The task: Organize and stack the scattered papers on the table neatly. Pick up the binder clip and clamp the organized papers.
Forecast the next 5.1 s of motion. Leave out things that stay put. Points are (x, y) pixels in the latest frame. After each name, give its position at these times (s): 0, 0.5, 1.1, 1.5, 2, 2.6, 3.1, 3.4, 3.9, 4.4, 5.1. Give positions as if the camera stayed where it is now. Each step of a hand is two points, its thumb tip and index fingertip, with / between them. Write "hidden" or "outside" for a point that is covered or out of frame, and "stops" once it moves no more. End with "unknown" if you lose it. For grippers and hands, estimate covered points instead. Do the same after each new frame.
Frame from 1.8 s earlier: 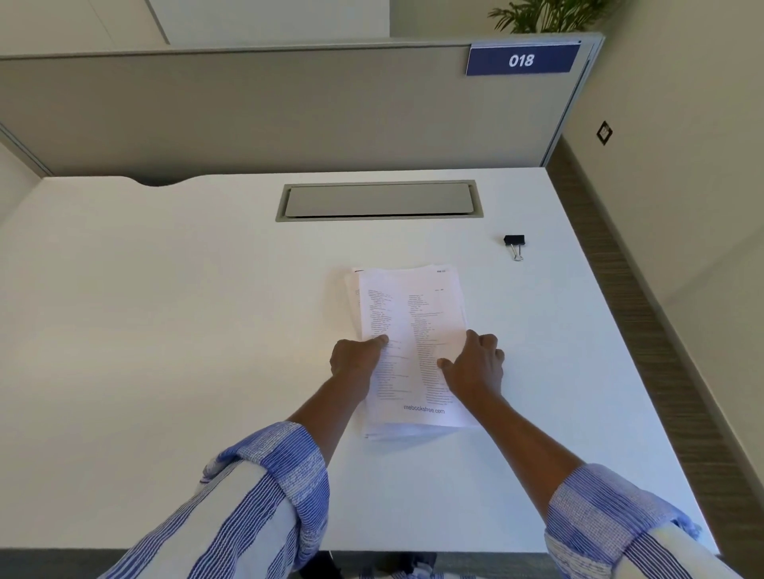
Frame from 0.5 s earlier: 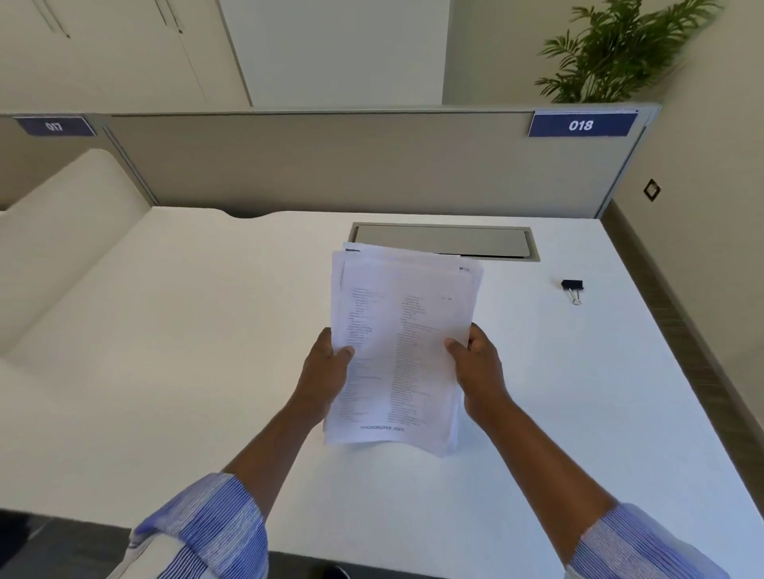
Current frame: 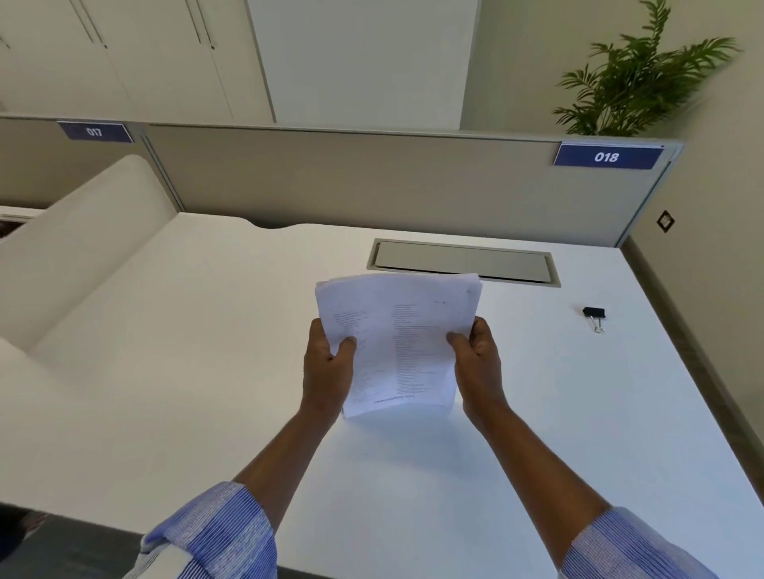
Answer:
stack of printed papers: (400, 344) (394, 323) (395, 312) (397, 317) (383, 312) (400, 341) (403, 342) (401, 349) (436, 387) (444, 408) (442, 408)
left hand: (352, 340)/(347, 325) (345, 311)/(342, 297) (347, 305)/(346, 292) (347, 286)/(305, 243) (312, 289)/(316, 292) (328, 340)/(327, 322) (334, 350)/(335, 340) (343, 317)/(340, 318) (389, 315)/(394, 318) (397, 335)/(390, 340) (379, 344)/(372, 323)
right hand: (451, 337)/(450, 329) (451, 307)/(449, 300) (448, 306)/(445, 297) (446, 287)/(441, 282) (477, 297)/(476, 297) (473, 344)/(467, 326) (468, 359)/(467, 342) (481, 347)/(507, 334) (473, 359)/(470, 355) (476, 372)/(487, 368) (562, 326)/(576, 301)

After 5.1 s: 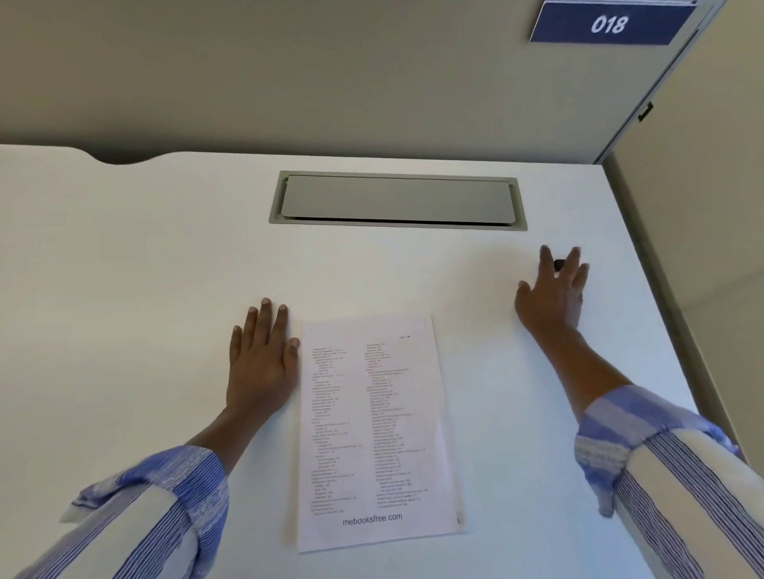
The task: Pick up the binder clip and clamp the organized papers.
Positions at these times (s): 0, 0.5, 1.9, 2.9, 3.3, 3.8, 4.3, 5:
black binder clip: (559, 265) (530, 275) (247, 420) (239, 454) (225, 458) (302, 458) (395, 427) (396, 428)
left hand: (289, 342)/(280, 309) (291, 342)/(280, 310) (237, 454)/(238, 457) (233, 441)/(240, 449) (233, 463)/(234, 472) (303, 459)/(314, 461) (333, 375)/(312, 332) (332, 388)/(321, 316)
right hand: (527, 289)/(547, 254) (532, 288)/(523, 270) (262, 447)/(263, 372) (271, 447)/(255, 451) (270, 457)/(264, 449) (323, 463)/(327, 460) (408, 432)/(394, 435) (409, 432)/(397, 436)

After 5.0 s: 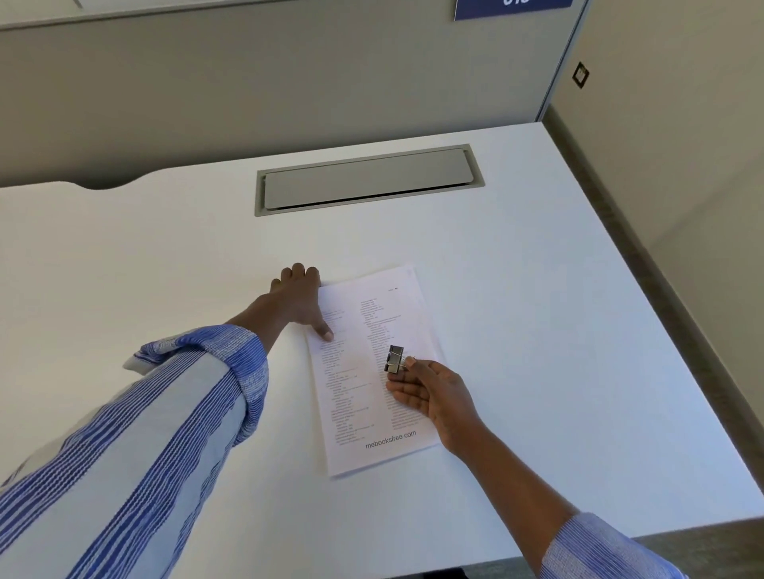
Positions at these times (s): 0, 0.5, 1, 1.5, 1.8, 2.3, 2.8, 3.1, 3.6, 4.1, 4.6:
stack of printed papers: (374, 367) (374, 366) (373, 367) (377, 367) (377, 367) (365, 372) (302, 393) (302, 395) (306, 395) (312, 392) (309, 388)
black binder clip: (395, 359) (396, 360) (392, 359) (417, 328) (413, 331) (407, 344) (398, 328) (395, 326) (395, 325) (391, 326) (375, 302)
left hand: (335, 342)/(315, 286) (339, 319)/(322, 288) (305, 292)/(317, 284) (299, 294)/(313, 291) (306, 294)/(304, 295) (299, 318)/(302, 321) (338, 304)/(324, 316) (360, 312)/(341, 319) (364, 311)/(346, 318) (371, 312)/(354, 318) (345, 307)/(338, 306)
right hand: (408, 361)/(399, 370) (407, 360)/(399, 369) (404, 360)/(397, 367) (426, 328)/(429, 330) (424, 333)/(428, 335) (416, 344)/(420, 350) (410, 329)/(414, 325) (408, 323)/(411, 325) (407, 323)/(411, 327) (398, 325)/(406, 328) (427, 309)/(407, 332)

